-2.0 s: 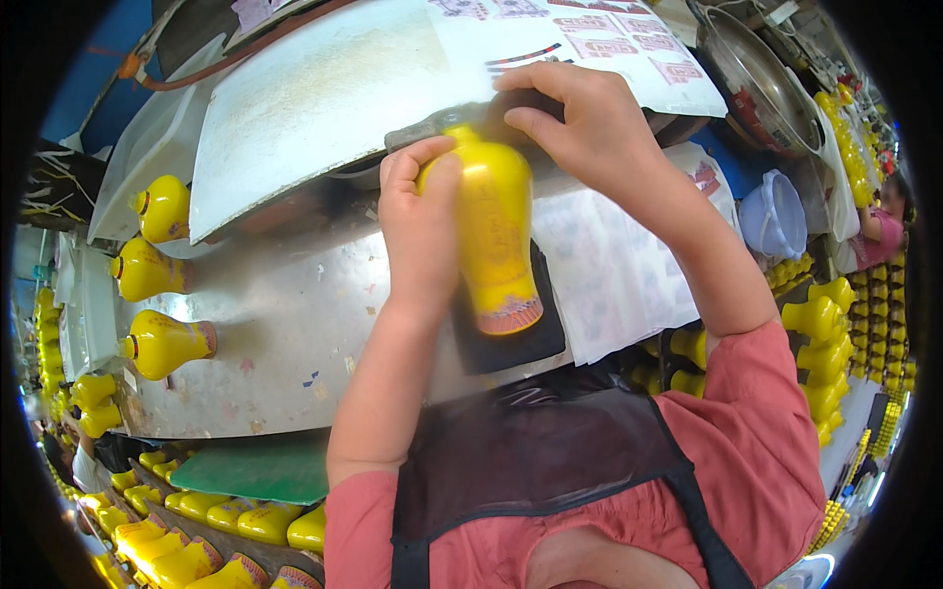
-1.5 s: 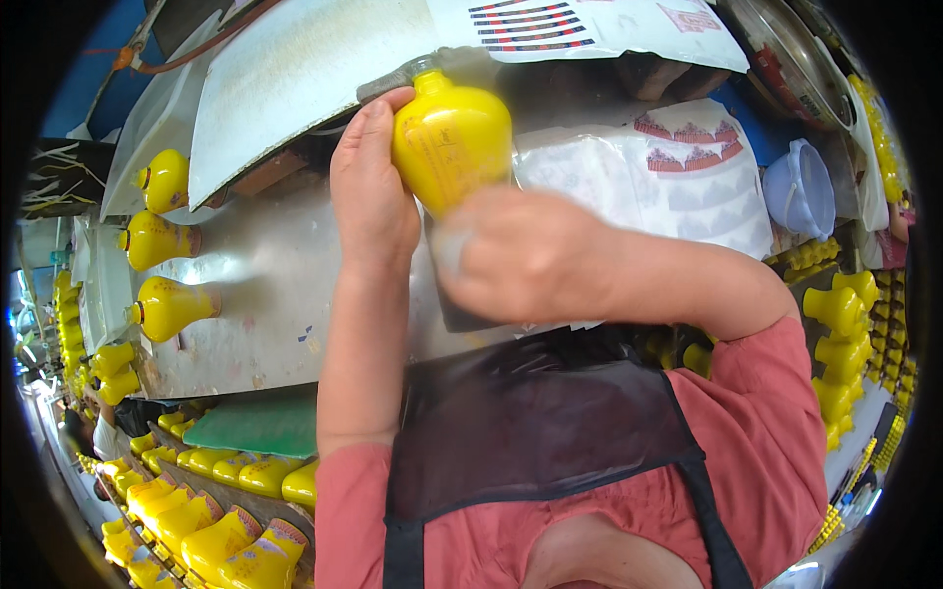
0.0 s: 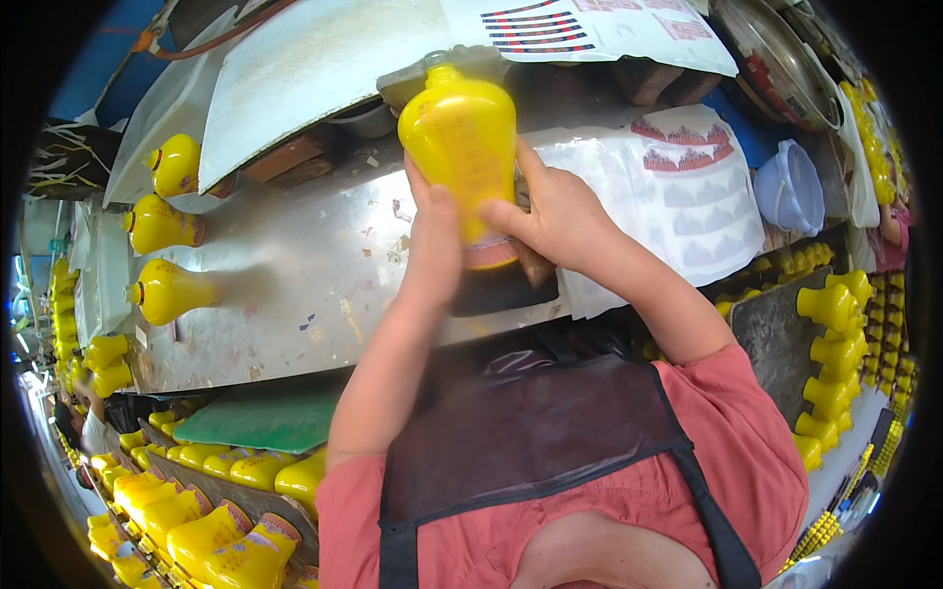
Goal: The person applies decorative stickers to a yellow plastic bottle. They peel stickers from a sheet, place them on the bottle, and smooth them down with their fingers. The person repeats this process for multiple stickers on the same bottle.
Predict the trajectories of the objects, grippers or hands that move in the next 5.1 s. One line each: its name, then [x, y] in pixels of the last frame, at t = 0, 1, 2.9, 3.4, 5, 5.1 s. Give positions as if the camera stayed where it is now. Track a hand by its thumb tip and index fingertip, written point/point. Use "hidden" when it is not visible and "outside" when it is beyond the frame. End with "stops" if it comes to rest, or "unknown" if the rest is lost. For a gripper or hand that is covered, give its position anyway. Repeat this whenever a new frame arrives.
flat brown scraper: [533, 258] [545, 250] [506, 156] [477, 136] [433, 93] [434, 88]
left hand: [448, 174]/[429, 137] [456, 188]/[438, 141] [415, 126]/[408, 106] [430, 138]/[407, 113] [444, 134]/[392, 92] [443, 136]/[390, 94]
right hand: [491, 200]/[506, 144] [495, 183]/[500, 135] [539, 182]/[520, 173] [498, 135]/[493, 98] [435, 62]/[423, 48] [436, 64]/[424, 49]

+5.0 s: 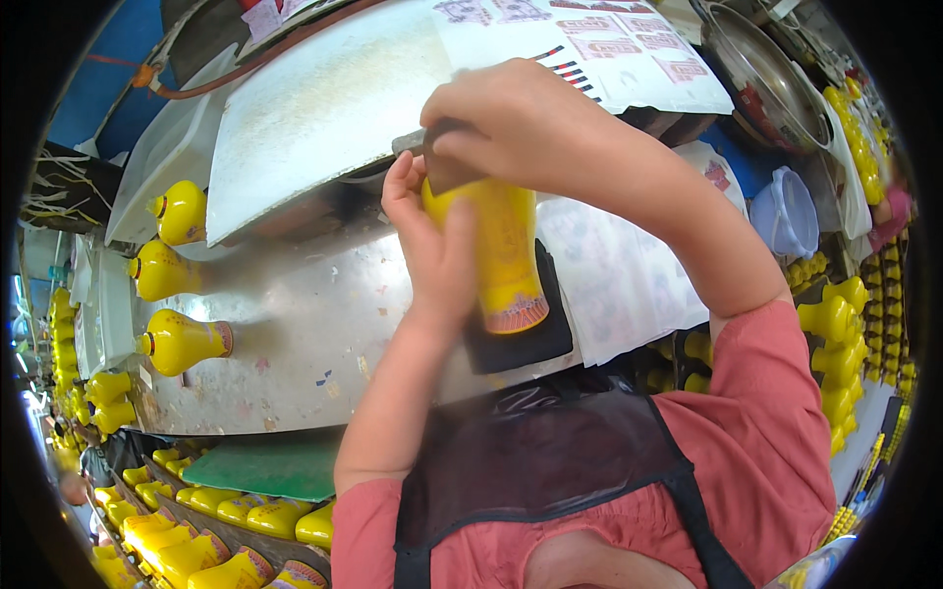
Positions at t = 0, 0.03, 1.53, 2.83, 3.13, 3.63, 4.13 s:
yellow vase-shaped bottle: [494, 236] [495, 234] [486, 228] [473, 222] [469, 214] [478, 222] [480, 229]
flat brown scraper: [451, 159] [451, 153] [520, 165] [529, 224] [517, 257] [656, 210] [567, 70]
left hand: [460, 198]/[406, 153] [459, 200]/[404, 155] [481, 225]/[399, 182] [508, 300]/[428, 224] [503, 299]/[451, 230] [482, 249]/[402, 192] [497, 270]/[437, 204]
right hand: [452, 127]/[439, 110] [452, 129]/[440, 111] [540, 169]/[536, 135] [532, 234]/[540, 222] [539, 271]/[536, 247] [635, 128]/[626, 154] [540, 29]/[544, 13]

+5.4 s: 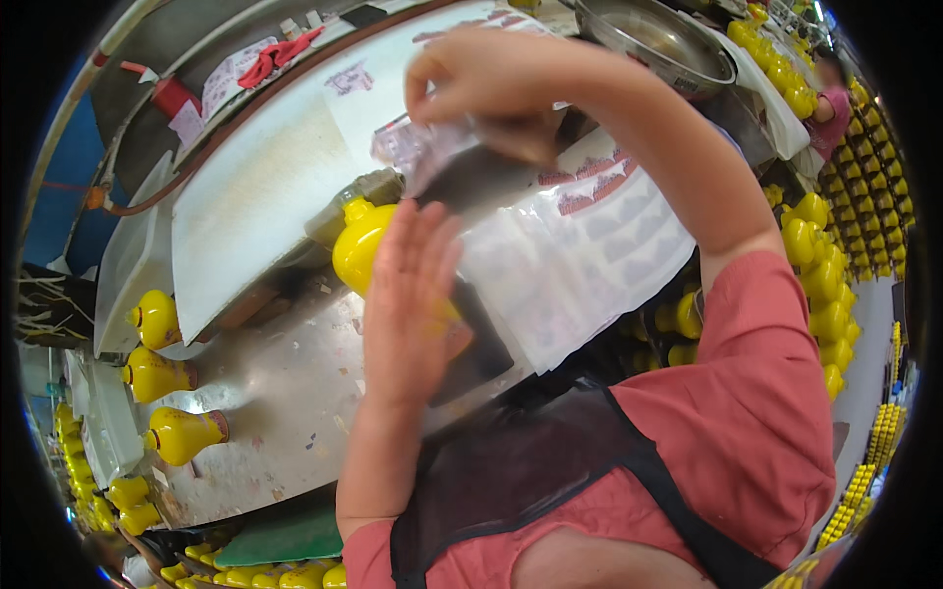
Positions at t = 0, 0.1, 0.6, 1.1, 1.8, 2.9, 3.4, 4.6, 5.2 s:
yellow vase-shaped bottle: [386, 268] [386, 268] [386, 268] [386, 268] [403, 270] [404, 277] stops
flat brown scraper: [523, 140] [576, 215] [619, 323] [593, 338] [560, 318] [470, 280] [468, 295] [491, 339] [496, 336]
purple floral sticker: [417, 150] [455, 210] [489, 293] [462, 348] [458, 269] [413, 276] [415, 280] [397, 269] [399, 272]
left hand: [371, 261]/[407, 208] [402, 244]/[433, 203] [466, 309]/[431, 242] [439, 368]/[404, 290] [377, 279]/[331, 250] [423, 291]/[338, 260] [428, 298]/[342, 265] [393, 297]/[347, 260] [407, 290]/[392, 237]
right hand: [439, 123]/[435, 115] [469, 181]/[460, 171] [542, 289]/[513, 246] [487, 323]/[486, 304] [494, 267]/[495, 262] [393, 252]/[389, 239] [389, 264]/[371, 241] [415, 301]/[427, 209] [417, 283]/[425, 209]

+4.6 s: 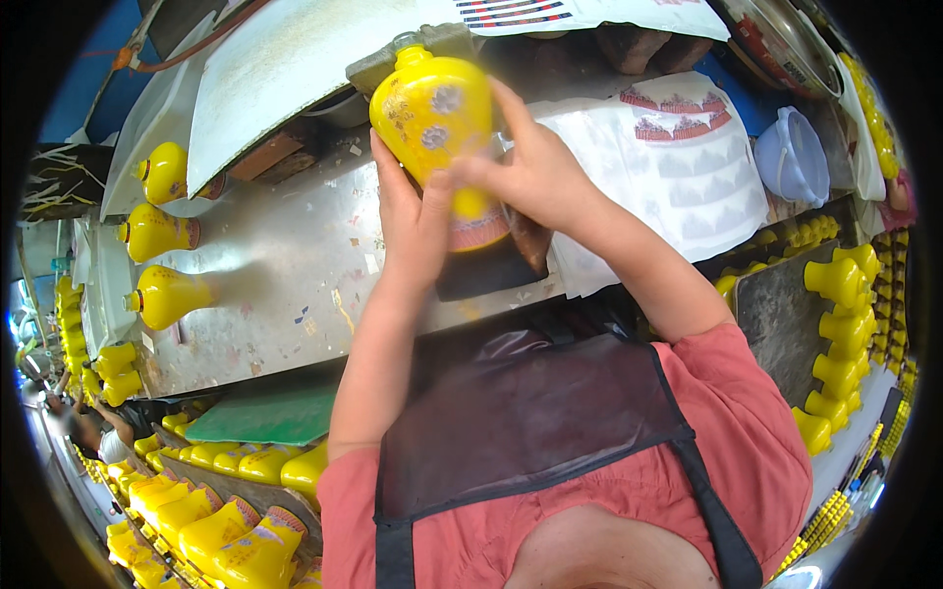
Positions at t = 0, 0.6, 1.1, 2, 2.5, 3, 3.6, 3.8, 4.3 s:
flat brown scraper: [530, 241] [536, 240] [542, 241] [548, 237] [538, 192] [526, 180] stops
purple floral sticker: [442, 138] [444, 142] [442, 148] [446, 147] [459, 148] stops
left hand: [431, 163]/[387, 116] [449, 161]/[447, 96] [454, 171]/[447, 107] [457, 178]/[439, 100] [458, 162]/[369, 97] [481, 164]/[388, 94] unknown
right hand: [456, 174]/[492, 83] [463, 155]/[490, 84] [469, 171]/[489, 92] [480, 164]/[491, 89] [455, 131]/[462, 57] [439, 114]/[462, 54] [437, 118]/[464, 61] [443, 113]/[456, 60] [450, 125]/[416, 83]

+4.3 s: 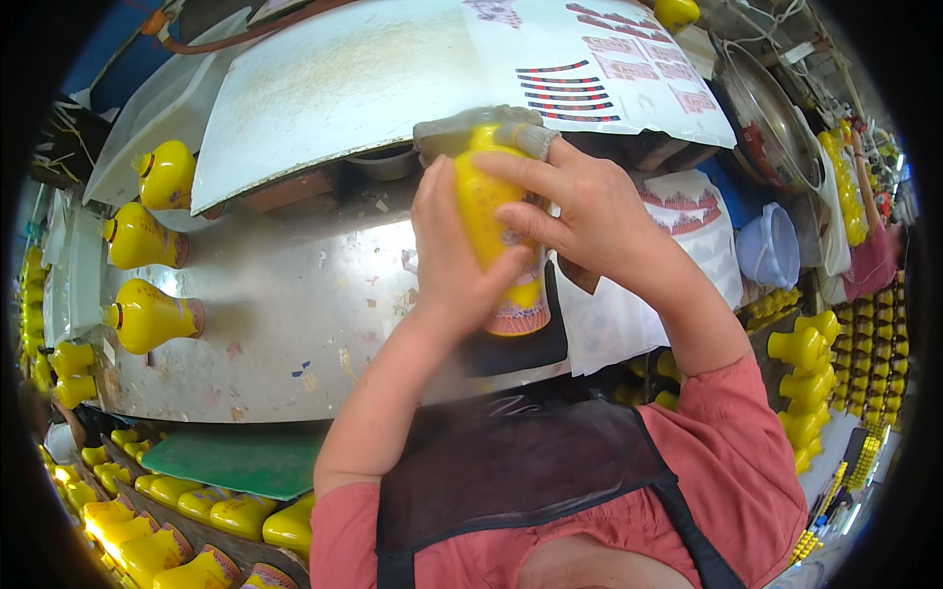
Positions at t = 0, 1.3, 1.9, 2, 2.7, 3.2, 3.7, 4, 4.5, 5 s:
flat brown scraper: [579, 274] [585, 304] [561, 308] [551, 305] [567, 204] [534, 239] [524, 142] [526, 189] [528, 257] [502, 288]
purple floral sticker: [516, 236] [490, 234] [474, 229] [474, 228] [475, 229] [491, 228] [487, 227] [487, 228] [512, 218] [536, 220]
left hand: [520, 248]/[445, 162] [463, 212]/[419, 164] [505, 251]/[429, 169] [511, 252]/[430, 169] [435, 215]/[411, 171] [413, 192]/[450, 157] [506, 261]/[414, 177] [419, 201]/[427, 163] [465, 232]/[426, 175] [424, 223]/[433, 174]
right hand: [511, 211]/[487, 162] [546, 227]/[555, 193] [522, 243]/[535, 168] [521, 239]/[535, 168] [565, 200]/[562, 188] [551, 251]/[546, 240] [541, 164]/[542, 135] [520, 328]/[511, 331] [546, 280]/[547, 270] [525, 320]/[505, 301]

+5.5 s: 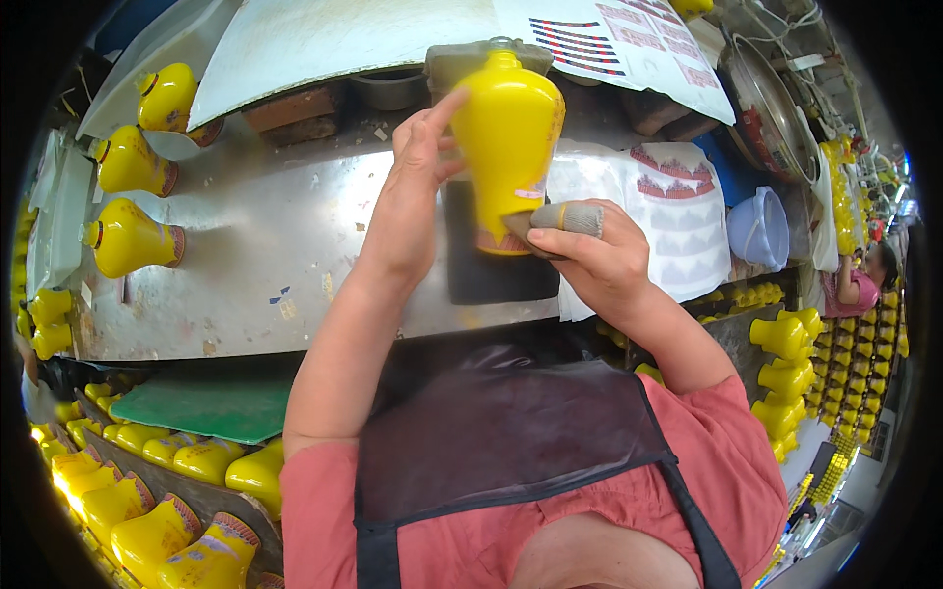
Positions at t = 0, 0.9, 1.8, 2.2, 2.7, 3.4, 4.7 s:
yellow vase-shaped bottle: [507, 150] [508, 149] [487, 153] [480, 154] [485, 153] [497, 154] [500, 155]
flat brown scraper: [523, 227] [576, 146] [561, 256] [564, 270] [545, 224] [545, 228] [574, 203]
purple floral sticker: [536, 180] [536, 178] [465, 155] [440, 177] [456, 176] hidden [508, 159]
left hand: [415, 120]/[462, 94] [452, 115]/[469, 91] [438, 110]/[425, 81] [414, 107]/[432, 92] [426, 104]/[434, 74] [490, 112]/[455, 67] [524, 174]/[437, 99]
right hand: [544, 243]/[534, 230] [577, 142]/[579, 120] [537, 185]/[539, 115] [557, 196]/[538, 113] [522, 147]/[520, 86] [509, 150]/[523, 92] [531, 130]/[531, 83]

